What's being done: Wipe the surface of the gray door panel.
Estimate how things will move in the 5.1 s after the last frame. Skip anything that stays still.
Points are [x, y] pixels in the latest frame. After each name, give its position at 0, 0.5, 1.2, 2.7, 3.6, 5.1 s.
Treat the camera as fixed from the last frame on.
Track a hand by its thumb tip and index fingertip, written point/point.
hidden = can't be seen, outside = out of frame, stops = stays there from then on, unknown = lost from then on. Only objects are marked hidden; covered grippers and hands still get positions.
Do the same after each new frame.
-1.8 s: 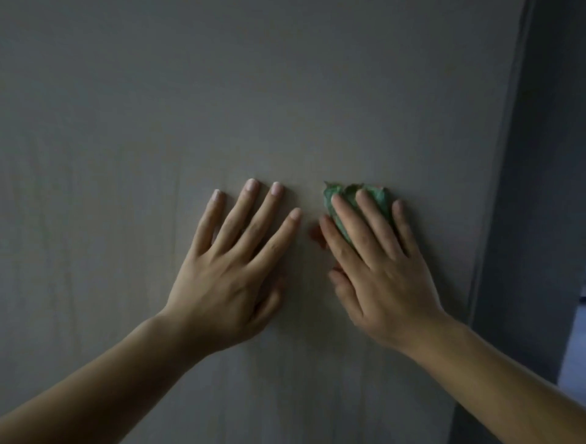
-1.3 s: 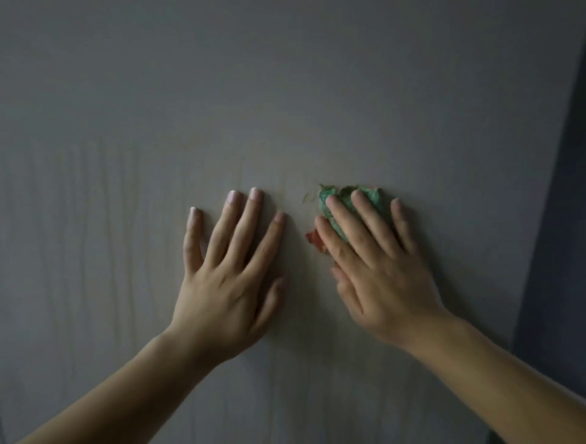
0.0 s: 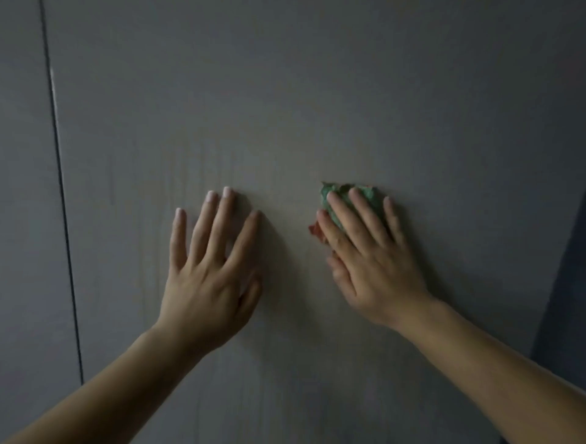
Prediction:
green and red cleaning cloth: [350, 212] [327, 147] [216, 185] [39, 187] outside [131, 234]
left hand: [257, 270]/[247, 212] [215, 273]/[213, 221] [149, 280]/[142, 225] [37, 314]/[24, 254] [36, 347]/[18, 295] [81, 338]/[68, 287]
right hand: [331, 252]/[325, 203] [308, 190]/[313, 138] [205, 240]/[196, 180] [60, 228]/[21, 182] [10, 264]/outside [140, 274]/[113, 227]

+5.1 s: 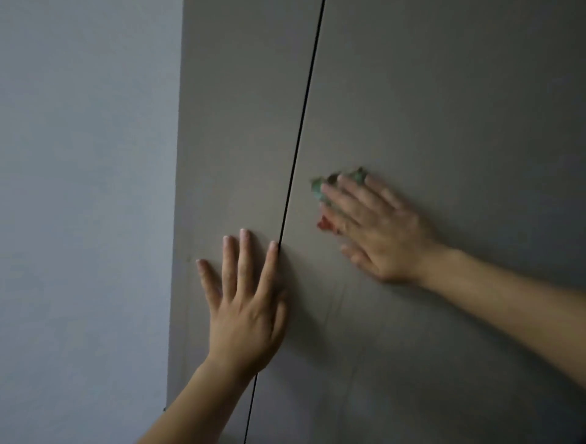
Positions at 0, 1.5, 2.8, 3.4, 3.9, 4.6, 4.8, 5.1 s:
green and red cleaning cloth: [341, 198] [537, 191] outside outside [532, 262] [342, 269] [292, 193] [236, 272]
left hand: [278, 291]/[267, 242] [415, 300]/[416, 251] [548, 325]/[544, 281] [546, 328]/[554, 282] [440, 315]/[439, 268] [275, 336]/[261, 291] [263, 347]/[249, 303] [251, 378]/[238, 336]
right hand: [342, 236]/[326, 189] [505, 228]/[516, 181] outside outside [497, 293]/[515, 250] [330, 308]/[328, 263] [277, 241]/[276, 186] [248, 311]/[227, 270]

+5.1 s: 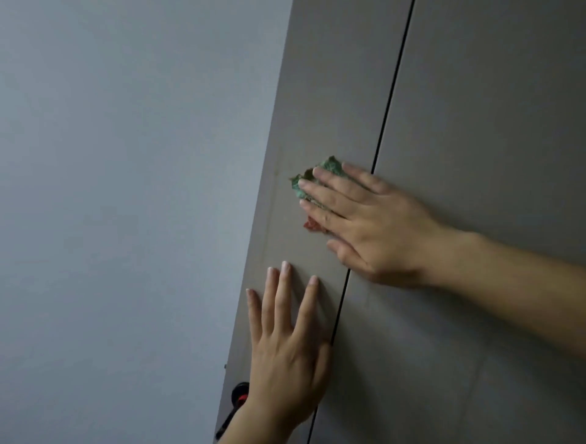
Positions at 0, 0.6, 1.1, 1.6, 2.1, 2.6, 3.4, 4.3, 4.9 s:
green and red cleaning cloth: [321, 192] [310, 150] [388, 223] [371, 255] [439, 270] [338, 190] [255, 329] [572, 308] outside
left hand: [324, 337]/[314, 276] [349, 357]/[324, 303] [369, 369]/[332, 310] [393, 405]/[364, 346] [395, 430]/[373, 374] [384, 432]/[368, 380] [381, 437]/[366, 382] [409, 441]/[395, 383] outside/[472, 393]
right hand: [330, 238]/[311, 194] [286, 187]/[288, 131] [374, 276]/[365, 206] [371, 306]/[350, 246] [421, 322]/[425, 252] [305, 238]/[321, 167] [267, 381]/[243, 311] [538, 364]/[534, 279] [558, 328]/outside

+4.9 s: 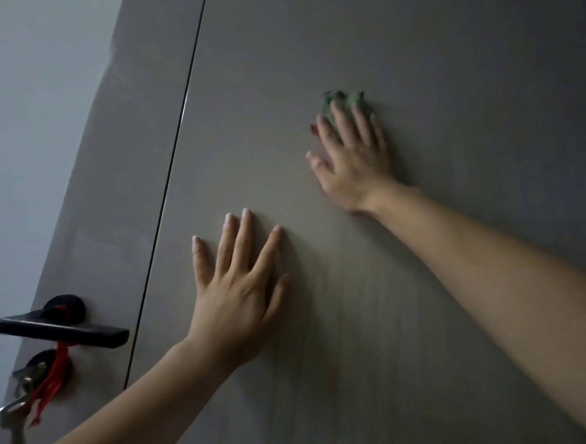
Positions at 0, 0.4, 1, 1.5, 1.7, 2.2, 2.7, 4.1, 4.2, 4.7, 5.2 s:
green and red cleaning cloth: [341, 114] [466, 109] [443, 150] [570, 133] [569, 152] [578, 258] outside [499, 235] [524, 178] [496, 168] [412, 178]
left hand: [283, 275]/[275, 226] [333, 264]/[326, 217] [356, 265]/[343, 221] [443, 295]/[432, 249] [443, 295]/[434, 247] [449, 293]/[437, 244] [449, 327]/[440, 275] [416, 335]/[411, 273] [415, 332]/[411, 273] [379, 327]/[367, 271] [340, 336]/[332, 280]
right hand: [309, 152]/[320, 113] [413, 134]/[435, 108] [429, 190]/[424, 149] [533, 164]/[544, 128] [526, 189]/[540, 150] [551, 310]/[551, 256] [561, 331]/[569, 282] [481, 285]/[479, 235] [487, 216]/[499, 176] [455, 208]/[470, 167] [378, 225]/[392, 178]

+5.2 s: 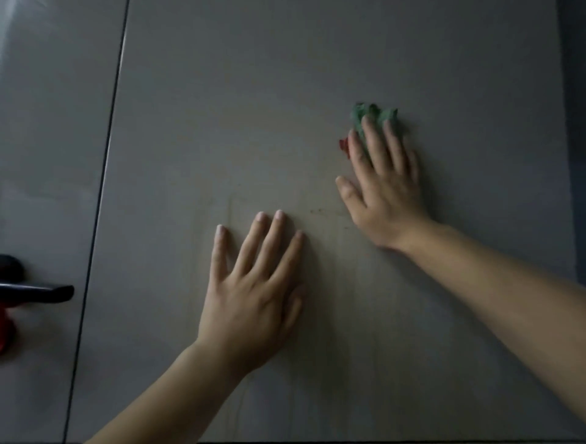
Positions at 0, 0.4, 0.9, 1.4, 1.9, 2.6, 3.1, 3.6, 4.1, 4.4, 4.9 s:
green and red cleaning cloth: [371, 131] [350, 114] [288, 131] [198, 155] [91, 183] [22, 221] [141, 147] [156, 246] [187, 355] [256, 264] [296, 275]
left hand: [297, 286]/[291, 234] [246, 293]/[238, 241] [212, 314]/[204, 259] [180, 332]/[172, 278] [164, 352]/[151, 296] [152, 373]/[137, 314] [150, 370]/[135, 314] [127, 394]/[107, 334] [137, 402]/[124, 338] [154, 402]/[151, 338] [190, 407]/[184, 340]
right hand: [337, 179]/[353, 132] [322, 158]/[336, 114] [267, 183]/[276, 133] [195, 212]/[189, 163] [114, 230]/[95, 193] [78, 247]/[32, 243] [163, 203]/[140, 158] [169, 307]/[149, 255] [190, 422]/[169, 362] [240, 324]/[243, 266] [271, 336]/[281, 277]

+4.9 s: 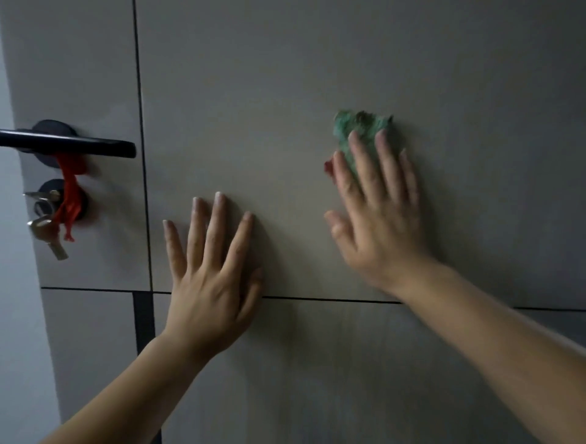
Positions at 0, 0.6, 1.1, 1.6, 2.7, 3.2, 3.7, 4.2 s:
green and red cleaning cloth: [361, 145] [373, 240] [381, 152] [528, 108] [473, 235] [503, 282] [535, 261] [525, 243]
left hand: [257, 267]/[245, 212] [317, 262]/[319, 210] [338, 249]/[336, 197] [383, 228]/[371, 171] [389, 256]/[385, 205] [440, 282]/[444, 234] [453, 284]/[454, 234] [397, 293]/[400, 235]
right hand: [331, 209]/[342, 148] [361, 296]/[352, 243] [381, 207]/[367, 156] [483, 168]/[503, 110] [422, 283]/[451, 237] [460, 320]/[483, 274] [503, 302]/[520, 254] [485, 280]/[506, 234]

